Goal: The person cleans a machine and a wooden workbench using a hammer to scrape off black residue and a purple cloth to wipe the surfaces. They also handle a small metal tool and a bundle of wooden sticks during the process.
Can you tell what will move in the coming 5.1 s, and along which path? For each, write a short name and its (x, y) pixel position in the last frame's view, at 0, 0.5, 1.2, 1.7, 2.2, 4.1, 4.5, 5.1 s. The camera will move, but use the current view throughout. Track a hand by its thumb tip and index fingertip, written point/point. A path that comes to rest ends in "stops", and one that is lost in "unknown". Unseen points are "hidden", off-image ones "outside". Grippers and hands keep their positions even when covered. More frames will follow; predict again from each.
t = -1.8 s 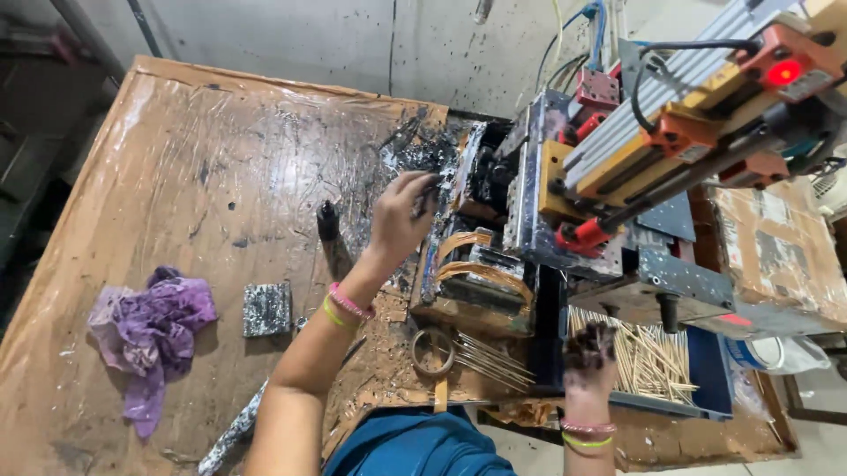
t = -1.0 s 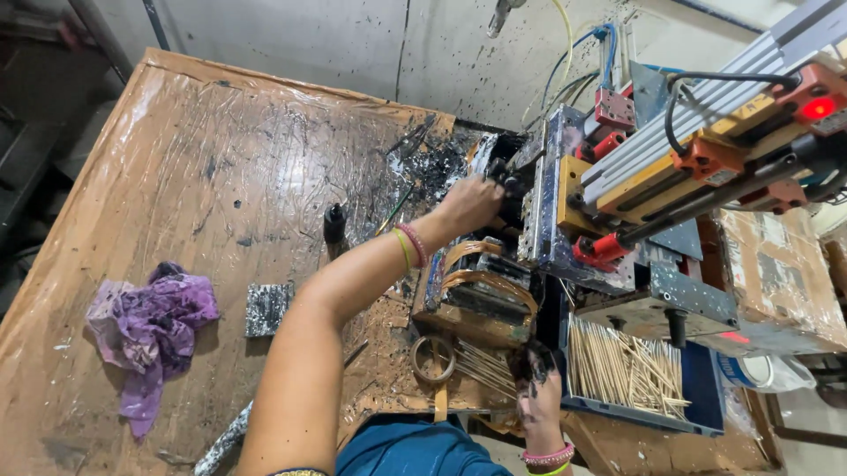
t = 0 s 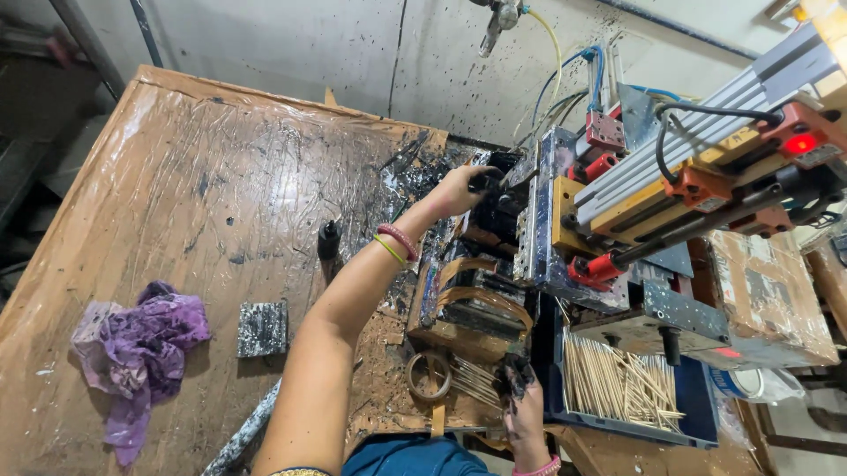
small black ink-soaked rag: (482, 181) (476, 178) (485, 183) (464, 181) (495, 200) hidden hidden (351, 322)
left hand: (487, 189)/(494, 174) (480, 189)/(489, 169) (485, 192)/(495, 165) (469, 196)/(480, 165) (498, 216)/(509, 179) unknown
right hand: (510, 371)/(511, 359) (510, 374)/(509, 363) (509, 375)/(508, 365) (513, 374)/(507, 368) (526, 386)/(521, 376) unknown

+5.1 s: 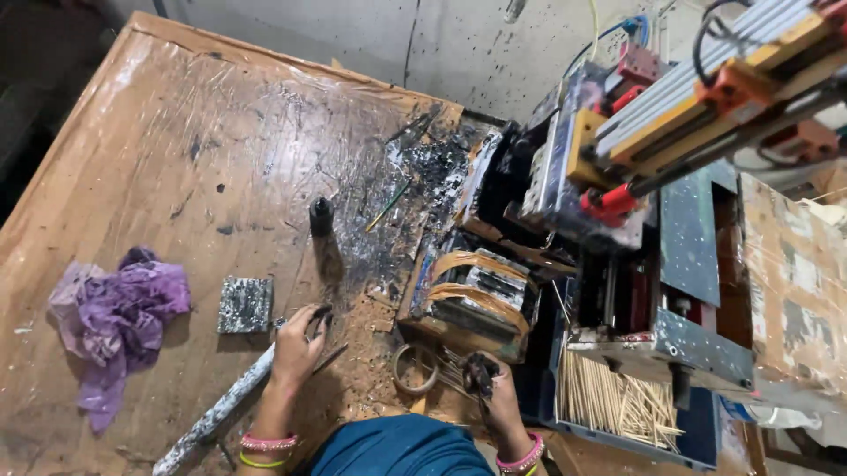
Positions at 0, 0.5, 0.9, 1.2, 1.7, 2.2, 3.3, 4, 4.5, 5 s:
small black ink-soaked rag: (316, 324) (321, 317) (322, 313) (318, 311) (323, 314) (333, 321) (327, 314) hidden hidden hidden
left hand: (324, 322)/(322, 305) (334, 310)/(332, 301) (337, 309)/(330, 304) (336, 312)/(326, 301) (338, 313)/(334, 302) (347, 320)/(343, 317) (345, 317)/(339, 306) (361, 364)/(350, 330) (351, 357)/(353, 327) (342, 347)/(348, 323)
right hand: (474, 364)/(467, 362) (478, 380)/(471, 376) (485, 383)/(479, 376) (507, 384)/(503, 373) (595, 380)/(588, 371) (623, 377)/(619, 369) (632, 378)/(615, 379) (669, 388)/(648, 369) (643, 381)/(634, 359) (625, 374)/(609, 361)

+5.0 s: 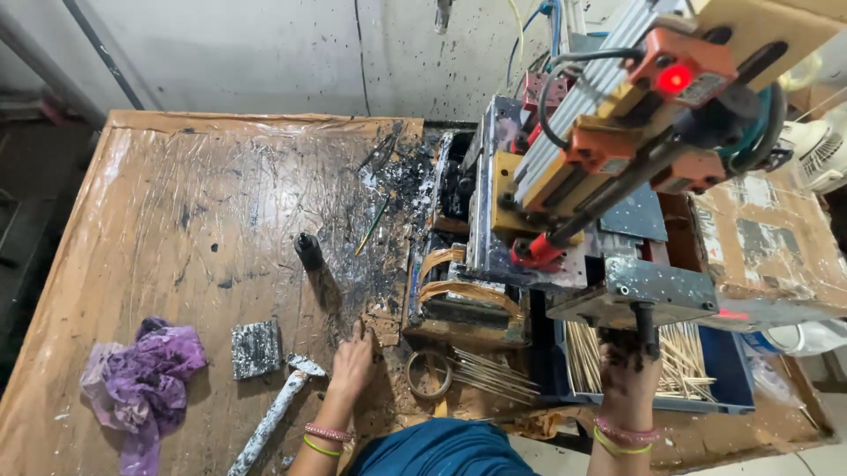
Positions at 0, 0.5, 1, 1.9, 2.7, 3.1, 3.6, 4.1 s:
left hand: (363, 355)/(366, 331) (362, 356)/(364, 336) (368, 359)/(370, 339) (371, 357)/(371, 332) (370, 348)/(366, 322) (359, 355)/(363, 327) (372, 350)/(367, 333) (411, 225)/(405, 211)
right hand: (644, 337)/(627, 327) (648, 331)/(631, 322) (668, 335)/(650, 319) (670, 335)/(651, 323) (655, 328)/(644, 317) (636, 338)/(635, 327) (659, 331)/(647, 325) (537, 415)/(522, 378)

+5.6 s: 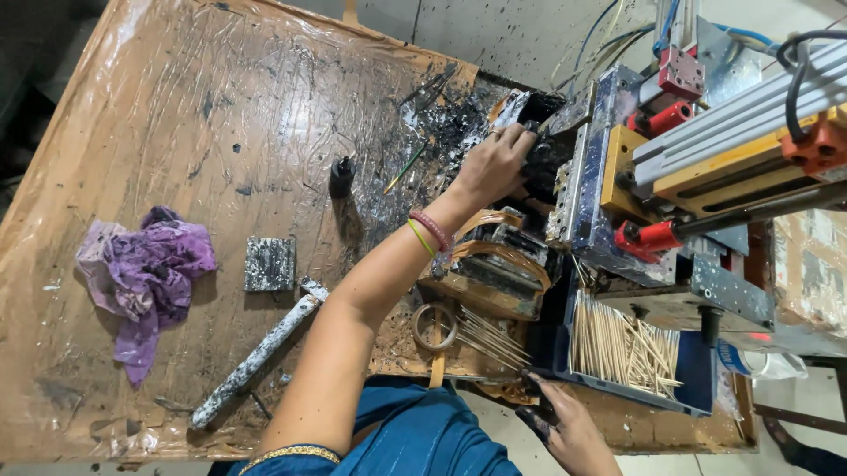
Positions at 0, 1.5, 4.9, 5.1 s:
small black ink-soaked rag: (532, 140) (516, 131) (522, 142) (526, 147)
left hand: (527, 169)/(527, 140) (522, 132)/(514, 124) (522, 184)/(536, 128) (520, 176)/(542, 132)
right hand: (527, 414)/(531, 375) (507, 412)/(492, 370) unknown

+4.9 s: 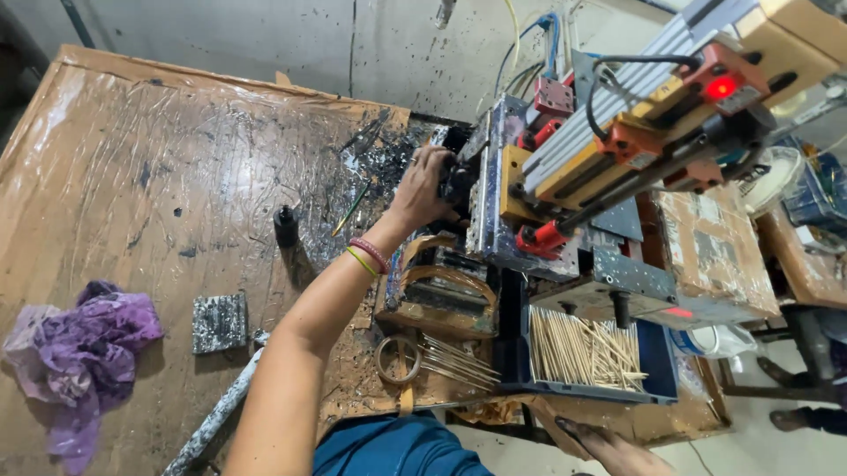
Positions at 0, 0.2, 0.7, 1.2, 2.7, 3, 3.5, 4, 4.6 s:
black ink squeeze bottle: (286, 227) (286, 227) (286, 227) (286, 227) (286, 227) (286, 227) (286, 227) (274, 222) (332, 197)
small black ink-soaked rag: (449, 175) (454, 178) (415, 187) (375, 195) (271, 289) (268, 292) hidden hidden hidden
left hand: (456, 212)/(457, 161) (453, 205)/(464, 164) (442, 184)/(452, 169) (378, 214)/(385, 200) (275, 293)/(269, 286) (274, 292)/(267, 284) (280, 274)/(236, 259) (287, 230)/(260, 214) (340, 214)/(321, 182)

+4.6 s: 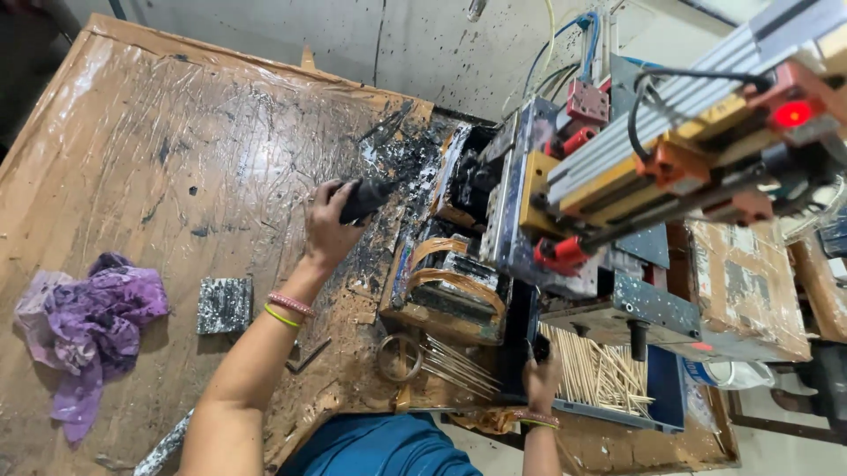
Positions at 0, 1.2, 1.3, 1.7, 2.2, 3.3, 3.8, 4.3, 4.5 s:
black ink squeeze bottle: (363, 198) (421, 175) (426, 175) (418, 170) (333, 209) (308, 237) (300, 231) stops
small black ink-soaked rag: hidden hidden hidden hidden hidden (275, 252) (275, 254) (389, 159) (443, 149)
left hand: (368, 216)/(354, 183) (395, 181)/(422, 165) (397, 182)/(424, 165) (409, 179)/(430, 164) (346, 221)/(326, 191) (295, 257)/(267, 240) (284, 265)/(255, 250) (387, 158)/(394, 151) (445, 143)/(444, 142)
right hand: (535, 355)/(542, 339) (529, 351)/(539, 335) (529, 350)/(538, 334) (526, 351)/(544, 333) (526, 346)/(537, 333) (617, 347)/(616, 340) (637, 341)/(628, 331) (432, 303)/(439, 280) (446, 202)/(482, 184)

